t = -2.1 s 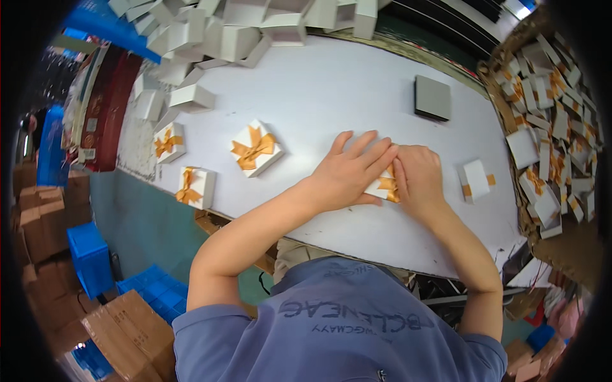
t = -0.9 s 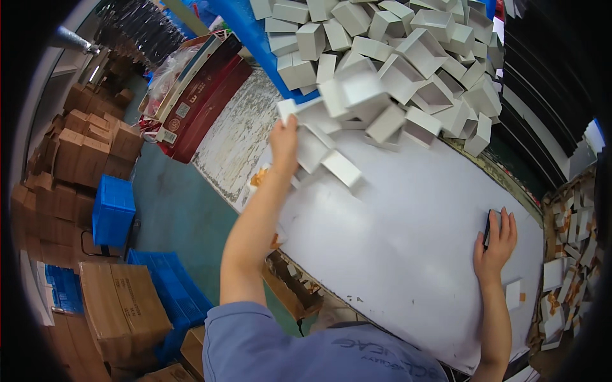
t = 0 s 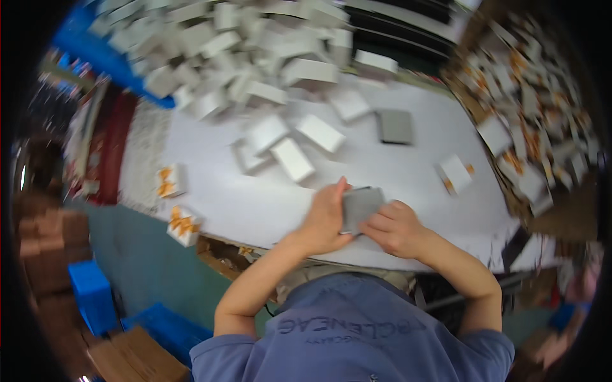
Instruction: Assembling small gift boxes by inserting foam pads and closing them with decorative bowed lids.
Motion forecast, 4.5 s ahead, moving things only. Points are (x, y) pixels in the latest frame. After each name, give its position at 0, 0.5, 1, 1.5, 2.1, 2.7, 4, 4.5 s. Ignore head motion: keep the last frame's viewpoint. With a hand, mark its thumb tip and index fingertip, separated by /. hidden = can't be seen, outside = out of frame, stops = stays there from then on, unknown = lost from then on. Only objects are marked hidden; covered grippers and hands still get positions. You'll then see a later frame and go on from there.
white lid with gold bow: (455, 174) (447, 185) (376, 222) (239, 215) stops
white lid with gold bow: hidden hidden hidden hidden hidden hidden (381, 222) (339, 228)
white box base: (360, 214) (348, 214) (370, 233) hidden hidden hidden hidden hidden
white box base: (293, 159) (293, 159) (293, 159) (293, 159) (364, 209) (377, 225) hidden hidden
gray and black foam pad: (361, 208) (349, 212) hidden hidden hidden hidden hidden hidden
gray and black foam pad: (394, 126) (394, 126) (394, 126) (396, 125) (390, 186) (378, 219) hidden hidden
left hand: (353, 234)/(344, 180) (341, 240)/(360, 216) (360, 240)/(378, 197) (310, 198)/(296, 147) (355, 233)/(362, 182) (370, 243)/(381, 200) (366, 233)/(387, 187) (329, 251)/(333, 200)
right hand: (374, 239)/(365, 229) (436, 195)/(448, 183) (378, 206)/(378, 195) (395, 138)/(393, 126) (414, 200)/(409, 190) (379, 250)/(371, 243) (380, 247)/(386, 194) (387, 234)/(379, 188)

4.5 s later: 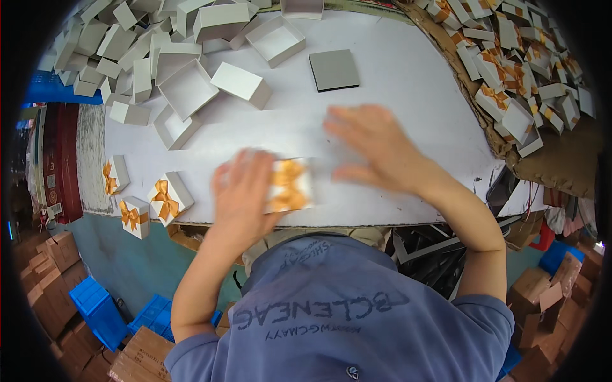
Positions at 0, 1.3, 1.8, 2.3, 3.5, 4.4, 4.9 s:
white lid with gold bow: (287, 185) (200, 192) (200, 192) hidden hidden hidden hidden
white lid with gold bow: hidden (356, 142) (318, 172) hidden hidden hidden hidden
white lid with gold bow: hidden hidden hidden hidden hidden (397, 129) (333, 181)
white box base: (241, 85) (338, 172) hidden hidden hidden hidden hidden
white box base: (188, 89) (188, 89) (188, 89) (188, 89) (335, 159) (326, 178) hidden
gray and black foam pad: (334, 71) (335, 173) hidden hidden hidden hidden hidden
gray and black foam pad: hidden hidden hidden hidden (324, 46) (325, 177) hidden
left hand: (280, 213)/(269, 155) (328, 198)/(315, 129) (309, 195)/(309, 142) (216, 199)/(164, 166) (328, 189)/(319, 180) (322, 203)/(317, 157) (321, 209)/(321, 151)
right hand: (343, 185)/(323, 131) (358, 172)/(366, 127) (350, 197)/(331, 155) outside (355, 64)/(335, 42) (396, 155)/(399, 107) (355, 196)/(328, 167)

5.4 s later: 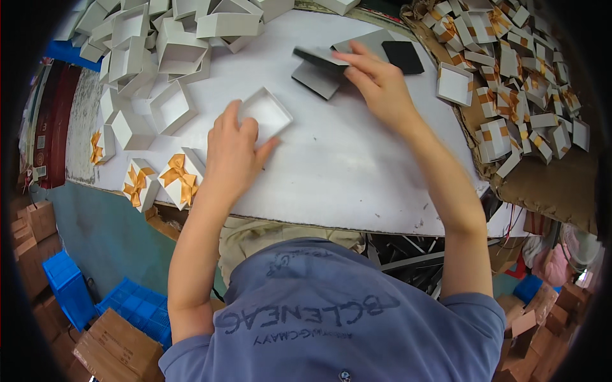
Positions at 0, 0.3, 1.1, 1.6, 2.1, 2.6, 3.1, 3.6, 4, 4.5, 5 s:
white lid with gold bow: hidden hidden (334, 174) (223, 167) (155, 166) (155, 166) (155, 166) (155, 166) hidden hidden hidden
white lid with gold bow: hidden hidden hidden hidden (494, 138) (503, 142) (322, 164) (197, 165) (144, 174) stops
white lid with gold bow: hidden hidden hidden hidden hidden hidden (491, 146) (491, 146) (491, 146) (491, 146) (377, 135)
white box base: (264, 116) (311, 169) hidden hidden hidden hidden hidden hidden hidden hidden hidden
white box base: (173, 107) (173, 107) (173, 107) (173, 107) (264, 143) (272, 161) hidden hidden hidden hidden hidden
white box base: (132, 130) (132, 130) (132, 130) (132, 130) (132, 130) (132, 130) (132, 130) (132, 130) (143, 116) (302, 159) (332, 159)
gray and black foam pad: (320, 61) (316, 160) hidden hidden hidden hidden hidden hidden hidden hidden hidden
gray and black foam pad: (318, 81) (318, 81) (318, 81) (320, 69) (292, 124) (278, 157) hidden hidden hidden hidden hidden
gray and black foam pad: hidden hidden hidden hidden (329, 76) (329, 76) (329, 76) (326, 76) (325, 73) (298, 159) (328, 161)
left hand: (272, 148)/(249, 117) (316, 202)/(317, 144) (321, 201)/(328, 129) (224, 194)/(202, 151) (274, 166)/(260, 129) (272, 192)/(283, 164) (316, 190)/(333, 131) (207, 193)/(181, 151) (143, 122)/(146, 128) (305, 199)/(308, 153) (319, 180)/(322, 120)
right hand: (344, 83)/(327, 67) (333, 186)/(316, 180) (333, 156)/(330, 139) (341, 87)/(329, 67) (314, 154)/(300, 141) (483, 158)/(492, 151) (328, 155)/(326, 132) (352, 83)/(339, 60) (348, 86)/(335, 74) (342, 175)/(338, 162) (384, 124)/(379, 108)

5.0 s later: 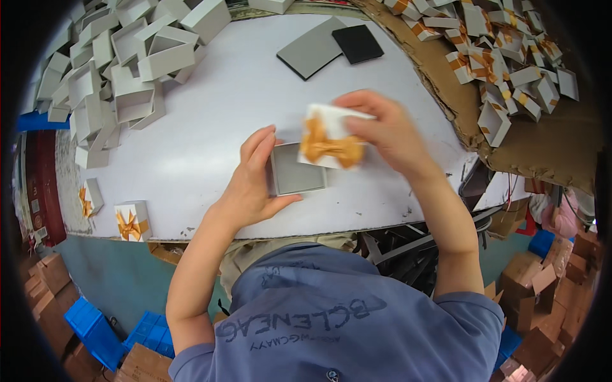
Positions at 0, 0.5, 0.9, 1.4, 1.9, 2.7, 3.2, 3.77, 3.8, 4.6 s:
white lid with gold bow: (334, 138) (296, 175) (135, 172) stops
white lid with gold bow: hidden hidden hidden (459, 70) (465, 70) (311, 153) (176, 166) stops
white box base: hidden hidden hidden (291, 148) (274, 164) hidden hidden hidden hidden hidden
white box base: hidden hidden hidden hidden hidden hidden hidden (301, 150) (300, 150) (340, 141)
gray and black foam pad: (306, 53) (306, 53) (310, 59) (302, 121) (276, 160) hidden hidden hidden hidden hidden
gray and black foam pad: hidden hidden hidden (331, 36) (331, 36) (331, 36) (331, 36) (361, 84) (347, 88) (340, 135)
black foam pad: (358, 44) (358, 44) (358, 44) (358, 44) (358, 44) (358, 44) (360, 42) (328, 82) (331, 79) (315, 67)
left hand: (294, 190)/(280, 132) (290, 198)/(293, 141) (177, 100)/(170, 64) (292, 175)/(273, 128) (276, 194)/(291, 167) (299, 183)/(308, 128) (212, 77)/(174, 43) (287, 176)/(293, 129) (285, 177)/(292, 129) (331, 170)/(335, 104)
right hand: (345, 121)/(338, 104) (313, 152)/(299, 129) (333, 67)/(316, 56) (331, 139)/(316, 127) (454, 77)/(472, 69) (328, 185)/(312, 155) (357, 44)/(373, 22) (363, 100)/(352, 88) (364, 102)/(351, 89) (335, 178)/(328, 166)

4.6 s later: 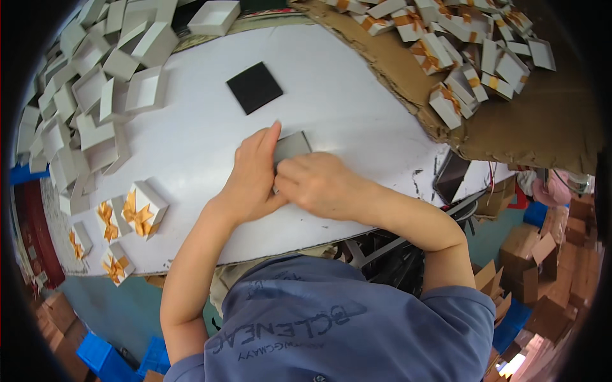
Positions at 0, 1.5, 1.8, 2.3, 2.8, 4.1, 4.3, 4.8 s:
white lid with gold bow: hidden (272, 168) (273, 169) (275, 168) (173, 205) (105, 274) stops
white lid with gold bow: hidden hidden hidden hidden hidden (301, 0) (229, 139) (217, 169)
white box base: hidden hidden hidden hidden hidden (219, 174) (238, 164) hidden
black foam pad: (254, 88) (254, 88) (254, 88) (254, 88) (254, 88) (217, 173) (238, 172) hidden
left hand: (291, 186)/(278, 123) (250, 179)/(249, 141) (252, 158)/(259, 150) (251, 188)/(248, 144) (178, 230)/(149, 203) (230, 204)/(233, 171) (247, 189)/(191, 137) (231, 198)/(207, 150)
right hand: (294, 195)/(285, 185) (279, 182)/(273, 159) (279, 182)/(274, 157) (284, 181)/(276, 165) (285, 85)/(246, 55) (312, 18)/(316, 2) (235, 117)/(232, 117) (238, 114)/(237, 108)

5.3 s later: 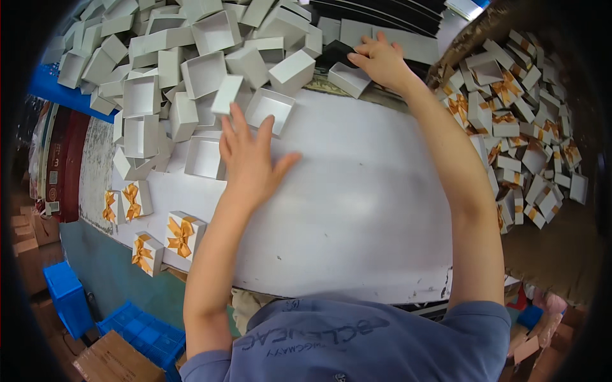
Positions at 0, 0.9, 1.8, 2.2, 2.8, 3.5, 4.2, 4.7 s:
white lid with gold bow: hidden (436, 182) (331, 220) (283, 229) (201, 241) stops
white lid with gold bow: hidden hidden hidden hidden hidden (323, 215) (228, 227) (228, 227)
white box base: (271, 112) (315, 216) hidden hidden hidden hidden hidden hidden
white box base: (206, 158) (206, 158) (206, 158) (206, 158) (320, 213) hidden hidden hidden
white box base: hidden hidden hidden hidden hidden hidden (251, 91) (313, 200)
gray and black foam pad: (357, 35) (314, 214) hidden hidden hidden hidden hidden hidden
gray and black foam pad: hidden hidden hidden (399, 36) (322, 208) hidden hidden hidden
gray and black foam pad: hidden hidden hidden hidden hidden hidden (362, 39) (362, 57)
left hand: (290, 153)/(264, 118) (299, 242)/(323, 221) (319, 240)/(328, 195) (238, 214)/(202, 189) (317, 237)/(325, 191) (317, 230)/(315, 183) (262, 139)/(245, 97) (304, 215)/(300, 210)
right hand: (350, 59)/(353, 53) (427, 171)/(434, 160) (336, 202)/(332, 187) (399, 47)/(404, 45) (345, 220)/(336, 208) (330, 239)/(322, 208) (366, 41)/(368, 41) (379, 66)/(374, 61)

